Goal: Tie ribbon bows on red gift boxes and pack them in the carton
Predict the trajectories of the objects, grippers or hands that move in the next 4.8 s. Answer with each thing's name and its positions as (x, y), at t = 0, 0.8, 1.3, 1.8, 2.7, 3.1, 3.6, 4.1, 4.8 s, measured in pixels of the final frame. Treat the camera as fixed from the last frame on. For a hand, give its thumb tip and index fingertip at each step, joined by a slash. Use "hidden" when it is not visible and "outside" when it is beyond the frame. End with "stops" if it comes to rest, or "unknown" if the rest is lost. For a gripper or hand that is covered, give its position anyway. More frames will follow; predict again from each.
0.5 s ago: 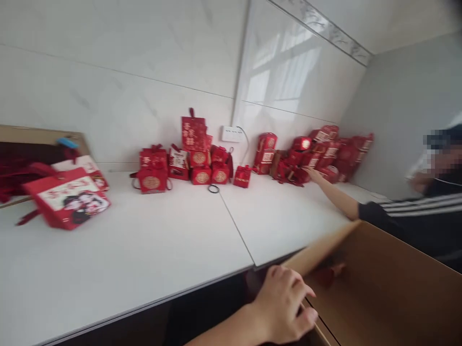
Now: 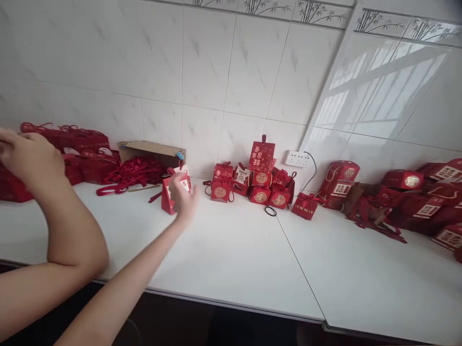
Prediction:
red gift box with cartoon couple: (173, 193) (270, 271) (283, 273) (284, 275) (285, 273) (307, 250) (312, 262) (322, 283) outside
left hand: (198, 188)/(188, 176) (268, 242)/(266, 242) (296, 237)/(299, 238) (294, 244)/(305, 237) (292, 246)/(300, 229) (291, 260)/(289, 231) (289, 240)/(293, 247) (293, 249)/(301, 256) (294, 260)/(290, 264)

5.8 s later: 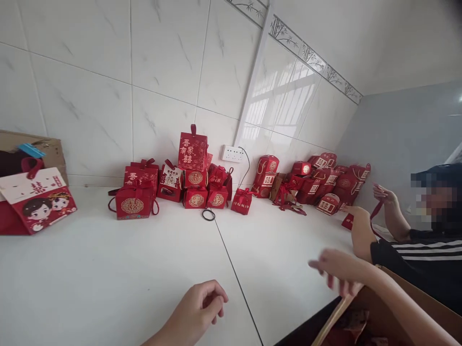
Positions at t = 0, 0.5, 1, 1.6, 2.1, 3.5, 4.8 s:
square red gift box with ribbon bow: (241, 202) (238, 204) (231, 211) (83, 302) (116, 291) hidden (104, 304)
left hand: (224, 299)/(225, 309) (222, 310)/(226, 310) (218, 284)/(225, 282) (86, 268)/(94, 264) (126, 273)/(140, 241) (83, 172)/(110, 164) (107, 283)/(96, 286)
right hand: (310, 269)/(324, 270) (234, 195)/(249, 193) (227, 202)/(243, 195) (157, 216)/(166, 231) (143, 284)/(165, 301) (146, 172)/(129, 170) (125, 293)/(154, 287)

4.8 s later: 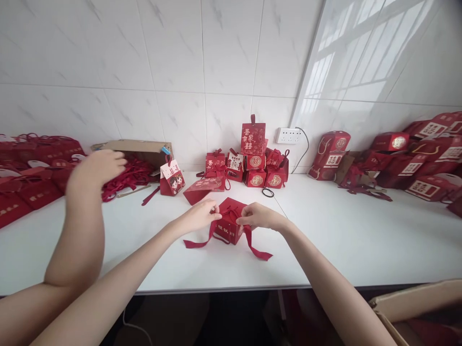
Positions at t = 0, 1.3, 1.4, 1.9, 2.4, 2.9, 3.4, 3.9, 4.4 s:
square red gift box with ribbon bow: (230, 222) (231, 237) (231, 237) (235, 239) (240, 239) (240, 242) (241, 243) stops
left hand: (223, 216)/(218, 217) (227, 220)/(212, 229) (226, 222)/(211, 230) (225, 224)/(212, 231) (230, 223)/(218, 233) (227, 230)/(214, 240) (228, 234)/(221, 237) (234, 235)/(229, 237) (232, 230)/(218, 241)
right hand: (234, 222)/(248, 223) (240, 233)/(250, 237) (242, 230)/(249, 235) (251, 218)/(254, 223) (264, 222)/(263, 231) (264, 229)/(269, 238) (265, 233)/(265, 236) (266, 226)/(266, 229) (272, 228)/(276, 246)

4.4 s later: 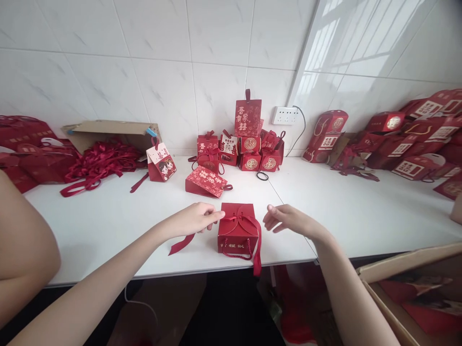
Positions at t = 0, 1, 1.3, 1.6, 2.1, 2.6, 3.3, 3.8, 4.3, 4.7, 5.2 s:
left hand: (226, 214)/(211, 225) (226, 214)/(227, 219) (234, 205)/(237, 212) (241, 201)/(246, 206) (232, 210)/(234, 212) (239, 209)/(242, 214) (235, 206)/(238, 218) (235, 207)/(240, 217) (232, 205)/(232, 221) (224, 208)/(228, 215) (228, 216)/(230, 220)
right hand: (266, 210)/(269, 227) (240, 211)/(231, 209) (238, 212)/(233, 212) (237, 214)/(236, 213) (239, 211)/(247, 213) (243, 208)/(246, 211) (247, 211)/(245, 213) (248, 213)/(241, 214) (247, 212)/(243, 217) (259, 214)/(257, 218) (244, 217)/(254, 226)

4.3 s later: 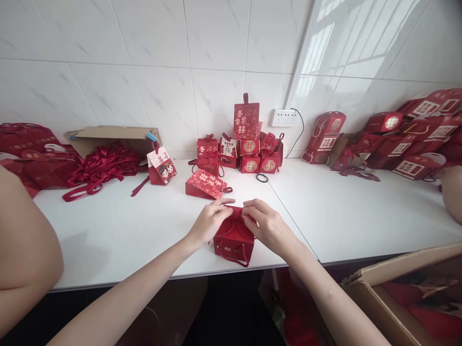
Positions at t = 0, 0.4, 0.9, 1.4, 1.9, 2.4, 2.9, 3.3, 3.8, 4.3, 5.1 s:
left hand: (231, 208)/(231, 223) (223, 210)/(227, 217) (227, 218)/(229, 223) (224, 222)/(226, 226) (229, 217)/(227, 221) (226, 219)/(232, 222) (228, 221)/(218, 228) (225, 224)/(216, 229) (222, 223)/(212, 230) (226, 206)/(228, 209) (219, 197)/(216, 206)
right hand: (246, 214)/(242, 219) (258, 216)/(256, 220) (243, 219)/(253, 228) (250, 225)/(252, 229) (241, 213)/(249, 226) (247, 218)/(256, 230) (244, 219)/(256, 232) (245, 223)/(256, 232) (251, 219)/(257, 231) (250, 203)/(246, 213) (248, 200)/(251, 209)

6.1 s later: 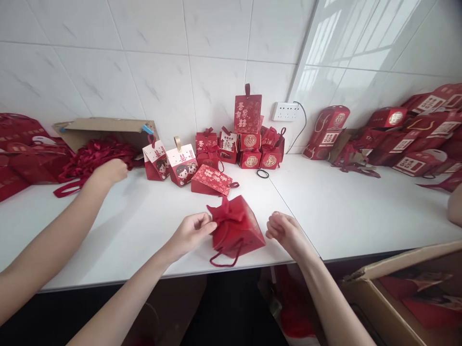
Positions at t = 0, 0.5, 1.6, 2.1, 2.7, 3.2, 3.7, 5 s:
square red gift box with ribbon bow: (237, 229) (245, 229) (224, 237) (228, 239) (229, 239) (235, 239) (235, 241) (236, 249)
left hand: (216, 218)/(199, 226) (232, 213)/(222, 229) (211, 209)/(211, 202) (222, 217)/(226, 219) (230, 225)/(227, 226) (237, 225)/(234, 227) (220, 212)/(214, 221) (221, 232)/(206, 251)
right hand: (271, 210)/(282, 225) (258, 213)/(273, 230) (273, 231)/(276, 259) (223, 259)/(231, 282) (265, 235)/(271, 257) (256, 271)/(264, 294) (247, 211)/(259, 229) (249, 222)/(261, 241)

